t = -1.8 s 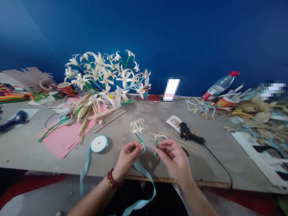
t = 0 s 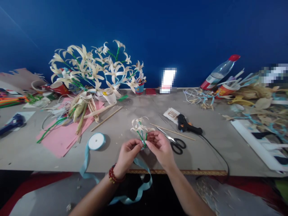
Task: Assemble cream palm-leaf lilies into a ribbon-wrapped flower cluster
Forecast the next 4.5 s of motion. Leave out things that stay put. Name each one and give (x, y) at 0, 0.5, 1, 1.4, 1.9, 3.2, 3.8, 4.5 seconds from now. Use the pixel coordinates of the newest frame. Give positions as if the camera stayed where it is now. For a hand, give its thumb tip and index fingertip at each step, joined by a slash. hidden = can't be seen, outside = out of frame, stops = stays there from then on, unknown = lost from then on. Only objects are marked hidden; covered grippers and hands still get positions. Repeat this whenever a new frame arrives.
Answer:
light blue satin ribbon: (148, 170) (148, 169) (148, 169) (149, 168) (148, 166) (151, 164) stops
right hand: (146, 141)/(149, 135) (146, 142)/(148, 135) (144, 147)/(144, 145) (145, 148)/(144, 149) (146, 147)/(144, 149) (146, 146)/(146, 147) (145, 146)/(147, 149) (147, 147)/(149, 151)

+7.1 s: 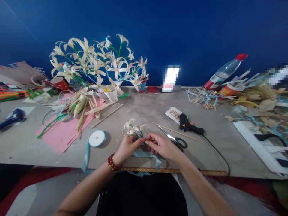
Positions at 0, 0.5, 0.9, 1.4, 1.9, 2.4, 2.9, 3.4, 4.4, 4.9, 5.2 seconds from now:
black hot glue gun: (189, 125) (189, 125) (189, 125) (189, 125) (189, 125) (189, 125) (189, 125) (189, 125) (192, 118) (191, 113) (192, 111)
left hand: (145, 138)/(141, 147) (145, 138)/(140, 147) (144, 137)/(140, 147) (145, 137)/(142, 144) (144, 137)/(143, 140) (143, 137)/(142, 142) (144, 137)/(142, 142) (144, 137)/(140, 144) stops
right hand: (146, 142)/(148, 144) (146, 144)/(148, 146) (146, 143)/(147, 146) (145, 143)/(148, 148) (146, 142)/(150, 148) (144, 142)/(147, 147) (144, 142)/(145, 146) (196, 129)/(195, 121) (197, 124)/(191, 119) (196, 120)/(190, 115) (189, 116)/(189, 114)

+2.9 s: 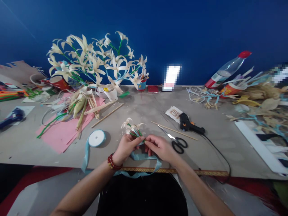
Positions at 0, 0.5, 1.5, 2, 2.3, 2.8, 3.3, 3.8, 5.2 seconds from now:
light blue satin ribbon: (151, 158) (152, 156) (151, 156) (151, 156) (151, 156) (151, 156) (140, 155) stops
black hot glue gun: (189, 125) (190, 125) (192, 117) (192, 113) (193, 111) (211, 128) (158, 161) (156, 158) (156, 161)
right hand: (144, 142)/(145, 146) (197, 128)/(196, 121) (198, 123)/(192, 119) (196, 120)/(190, 114) (190, 115)/(190, 113) (193, 132)/(194, 131) (167, 166)/(159, 158) (165, 163)/(157, 158) (167, 165)/(161, 162)

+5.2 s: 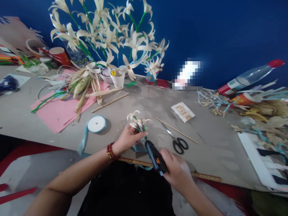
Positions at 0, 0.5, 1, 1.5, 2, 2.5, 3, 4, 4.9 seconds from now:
cream lily flower cluster: (137, 122) (137, 122) (137, 122) (137, 122) (137, 122) (138, 121) (135, 118) (116, 111) (130, 121)
light blue satin ribbon: (140, 149) (140, 149) (140, 148) (151, 153) (152, 154) (148, 151) (166, 153) (144, 144) (148, 148)
black hot glue gun: (156, 157) (156, 157) (157, 158) (183, 146) (191, 123) (196, 126) stops
left hand: (147, 133)/(144, 137) (147, 133)/(143, 138) (147, 133)/(143, 138) (146, 133)/(142, 139) (148, 132)/(144, 135) (153, 130)/(148, 135) (150, 126)/(147, 129) (140, 116)/(137, 116) (149, 125)/(148, 122)
right hand: (166, 163)/(160, 159) (164, 162)/(160, 160) (166, 164)/(161, 160) (184, 148)/(183, 143) (195, 128)/(195, 121) (160, 167)/(158, 161) (186, 162)/(175, 152) (156, 163)/(154, 149) (143, 158)/(149, 147)

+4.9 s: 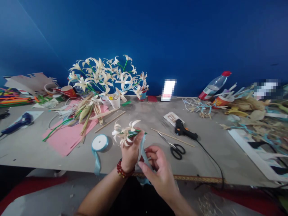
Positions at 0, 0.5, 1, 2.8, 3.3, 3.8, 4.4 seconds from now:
cream lily flower cluster: (127, 133) (127, 132) (130, 132) (130, 132) (130, 134) (131, 137) (137, 137)
light blue satin ribbon: (144, 154) (150, 158) (152, 158) (167, 163) (144, 157) (144, 159) (150, 164)
left hand: (142, 134)/(142, 132) (142, 133)/(141, 132) (146, 133)/(145, 136) (143, 134)/(142, 137) (144, 134)/(145, 134) (148, 138)/(149, 137) (153, 140)/(152, 147)
right hand: (141, 162)/(145, 153) (159, 170)/(143, 166) (153, 171)/(147, 167) unknown

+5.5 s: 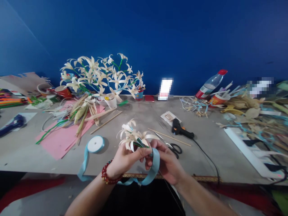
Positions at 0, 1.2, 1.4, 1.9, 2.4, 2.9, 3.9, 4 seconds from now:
cream lily flower cluster: (135, 137) (141, 132) (141, 132) (135, 139) (127, 152) (126, 154) (131, 139) (131, 138)
light blue satin ribbon: (154, 166) (155, 163) (155, 162) (153, 164) (150, 166) (151, 166) (156, 161) (157, 161)
left hand: (151, 148)/(146, 157) (151, 146)/(149, 146) stops
right hand: (151, 149)/(155, 150) (154, 145)/(157, 146) (154, 146)/(158, 148) (156, 152)/(156, 154) (157, 155)/(154, 155) (154, 152)/(154, 154) (162, 146)/(161, 152) (163, 145)/(160, 150)

